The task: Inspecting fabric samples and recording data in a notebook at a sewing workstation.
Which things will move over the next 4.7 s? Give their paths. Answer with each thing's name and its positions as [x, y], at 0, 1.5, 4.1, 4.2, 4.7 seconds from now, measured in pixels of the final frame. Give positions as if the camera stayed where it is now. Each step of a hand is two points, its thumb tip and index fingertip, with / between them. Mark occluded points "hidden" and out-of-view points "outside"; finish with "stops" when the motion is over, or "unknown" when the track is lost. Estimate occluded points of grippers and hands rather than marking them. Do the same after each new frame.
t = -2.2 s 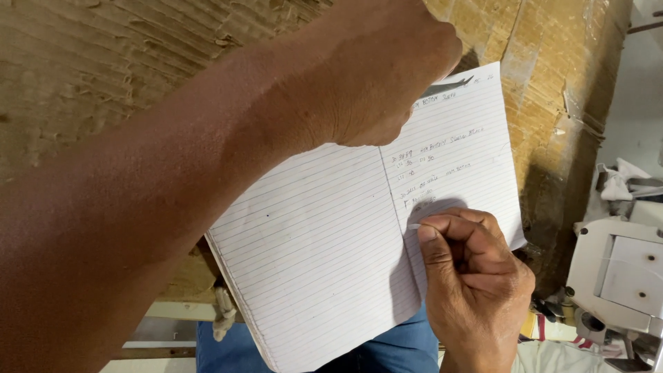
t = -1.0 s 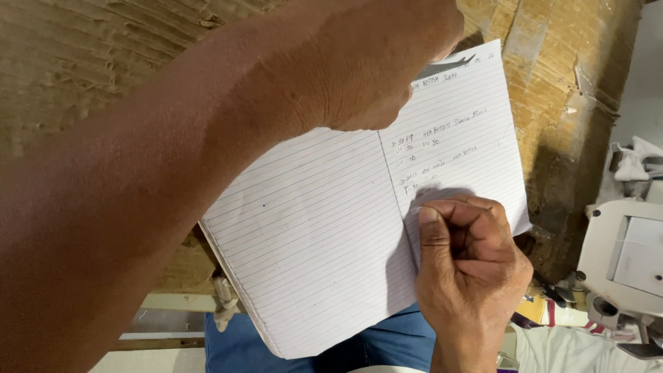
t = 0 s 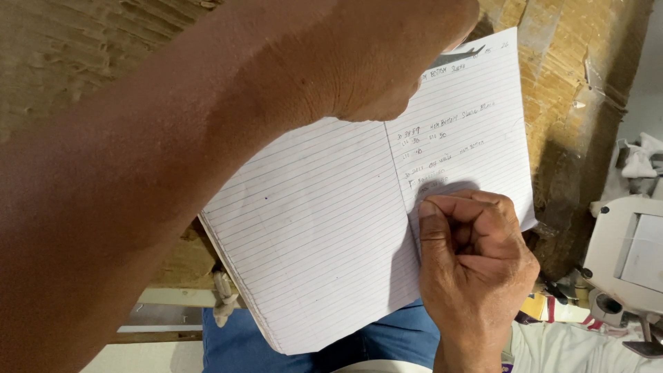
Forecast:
pink-covered lined notebook: [383, 195] [383, 195] [350, 186] [357, 193] [386, 221]
metal tweezers: [451, 59] [421, 56] [431, 94] [432, 99] [454, 109]
left hand: [381, 54]/[396, 71] [391, 78]/[412, 45] [397, 101]/[477, 44] [400, 105]/[482, 46] [456, 166]/[526, 50]
right hand: [430, 206]/[435, 208] [465, 213]/[473, 186] [524, 315]/[526, 312] [524, 315]/[526, 311] [560, 335]/[563, 333]

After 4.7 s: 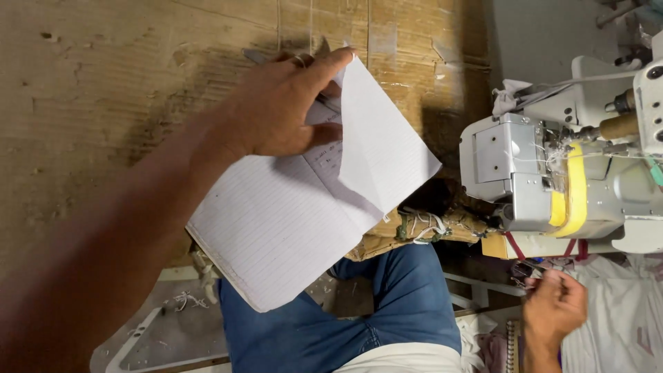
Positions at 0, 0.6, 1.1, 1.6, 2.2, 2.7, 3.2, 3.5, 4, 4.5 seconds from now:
pink-covered lined notebook: [311, 192] [308, 188] [294, 190] stops
ballpoint pen with black cap: hidden [503, 350] [394, 224] [422, 208] [406, 203] [407, 205] [400, 204] [400, 203] [400, 203] [404, 200]
metal tweezers: [323, 99] [287, 79] [261, 64] [268, 66] [273, 65] stops
left hand: [343, 137]/[351, 49] [364, 125]/[355, 56] [363, 132]/[367, 39] [354, 131]/[381, 61] [346, 131]/[372, 68] [347, 129]/[374, 66] [345, 127]/[373, 64] stops
right hand: [549, 272]/[551, 269] [562, 350]/[548, 333] [381, 224]/[388, 215] [364, 174]/[369, 175] [351, 182]/[366, 183] [351, 183]/[365, 182] [345, 182]/[359, 180] [345, 183]/[359, 180] [345, 182]/[361, 181] [352, 180]/[367, 180]

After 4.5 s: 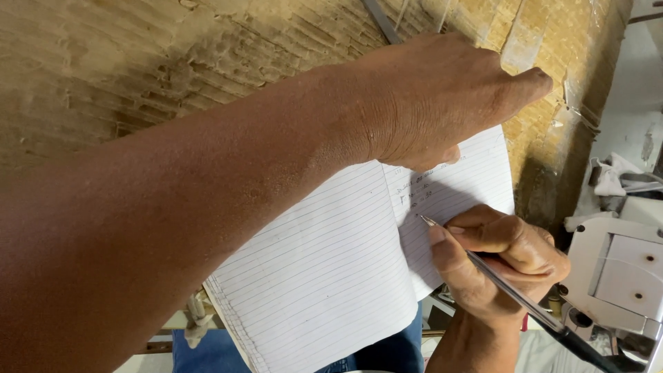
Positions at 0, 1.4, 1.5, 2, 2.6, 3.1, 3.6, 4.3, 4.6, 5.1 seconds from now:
pink-covered lined notebook: [370, 236] [370, 236] [370, 236] [370, 236] [370, 236] [388, 213] [369, 207] [404, 233] [396, 228] [396, 228]
ballpoint pen with black cap: [513, 293] [510, 295] [510, 295] [546, 288] [590, 283] [560, 217] [534, 158] [550, 298] [445, 210] [427, 208]
metal tweezers: [383, 23] [384, 25] [384, 26] [371, 10] [462, 62] outside outside outside outside outside
left hand: [438, 147]/[534, 82] [437, 149]/[530, 82] [436, 150]/[530, 83] [441, 127]/[527, 44] [444, 67]/outside outside outside [450, 81]/outside [486, 11]/outside [432, 123]/outside
right hand: [435, 230]/[455, 237] [429, 226]/[452, 239] [428, 226]/[451, 236] [469, 215]/[485, 234] [544, 202]/[517, 214] [485, 245]/[507, 241] [507, 184]/[517, 175] [533, 280]/[549, 269] [436, 231]/[451, 197] [417, 228]/[428, 200]

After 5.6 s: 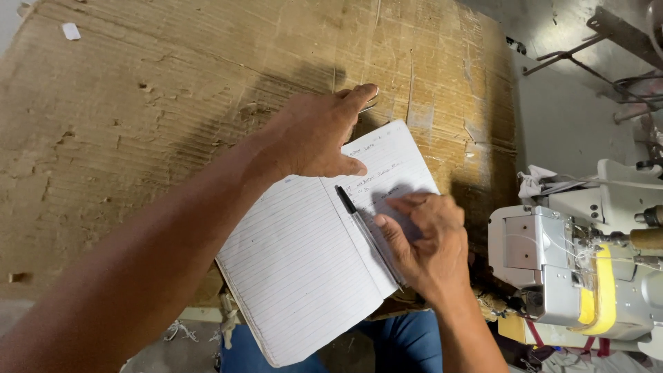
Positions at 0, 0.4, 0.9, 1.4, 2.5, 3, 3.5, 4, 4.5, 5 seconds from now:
pink-covered lined notebook: [337, 240] [337, 240] [343, 254] [359, 265] [520, 334] outside outside outside stops
metal tweezers: [367, 104] [352, 106] [256, 80] hidden hidden hidden hidden outside outside outside
left hand: [360, 172]/[372, 93] [355, 151]/[363, 80] [288, 89]/[265, 120] [265, 346]/[266, 336] [387, 258]/[336, 233] unknown
right hand: [367, 223]/[382, 203] [368, 239]/[386, 200] [375, 237]/[388, 200] [380, 229]/[384, 203] [414, 296]/[419, 275] outside outside outside outside outside

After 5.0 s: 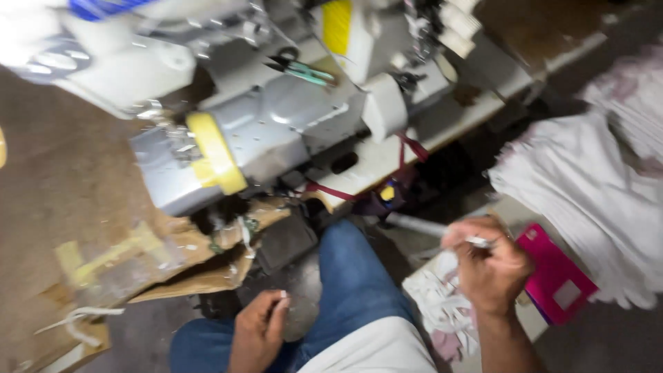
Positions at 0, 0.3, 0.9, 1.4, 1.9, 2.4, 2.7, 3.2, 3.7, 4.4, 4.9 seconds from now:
pink-covered lined notebook: [554, 275] [554, 275] [554, 275] [554, 275] [544, 262] [542, 262] [536, 262] [526, 263] stops
metal tweezers: [435, 229] [446, 212] hidden hidden hidden hidden hidden hidden hidden hidden hidden
pink fabric scrap: [448, 342] [448, 342] [448, 342] [448, 342] [448, 342] [448, 342] [448, 342] [472, 266] [442, 251] [355, 292] [358, 287]
left hand: [284, 302]/[287, 301] [268, 307]/[261, 324] [269, 312]/[271, 318] [263, 303]/[254, 329] [266, 307]/[254, 295] [265, 311]/[261, 306] [267, 311]/[262, 304] [267, 309]/[262, 304] [304, 308]/[300, 289] [353, 293]/[361, 299] [353, 291]/[361, 300]
right hand: [450, 231]/[453, 239] [449, 210]/[460, 210] [391, 191]/[389, 185] [402, 276]/[405, 265] [560, 293]/[573, 309] [553, 291]/[561, 306] [544, 295]/[548, 305] [482, 290]/[493, 285] [495, 306]/[493, 289] [402, 282]/[395, 273] [394, 276]/[390, 271]

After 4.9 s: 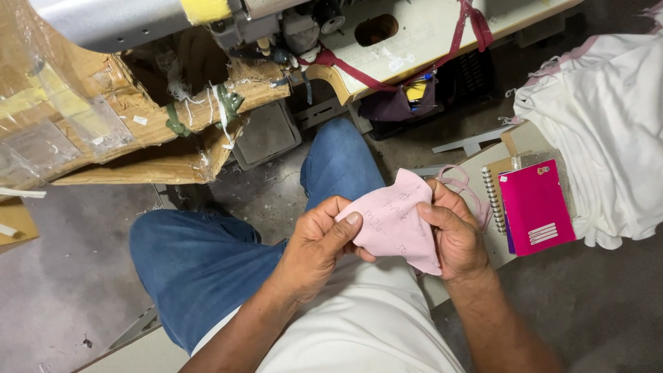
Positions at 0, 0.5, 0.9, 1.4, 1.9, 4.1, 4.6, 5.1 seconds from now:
pink fabric scrap: [394, 221] [232, 290] hidden hidden hidden hidden hidden hidden
long white fabric strip: hidden [366, 286] [374, 266] [429, 285] [334, 262] [472, 288] [422, 285] [200, 274]
left hand: [360, 214]/[367, 224] [340, 220]/[348, 221] [252, 226]/[258, 213] unknown
right hand: [417, 203]/[412, 195] [358, 288]/[361, 274] [452, 229]/[448, 224] [496, 258]/[490, 247] [497, 190]/[495, 185] [502, 253]/[511, 265] [420, 104]/[429, 94] [426, 74]/[431, 76]

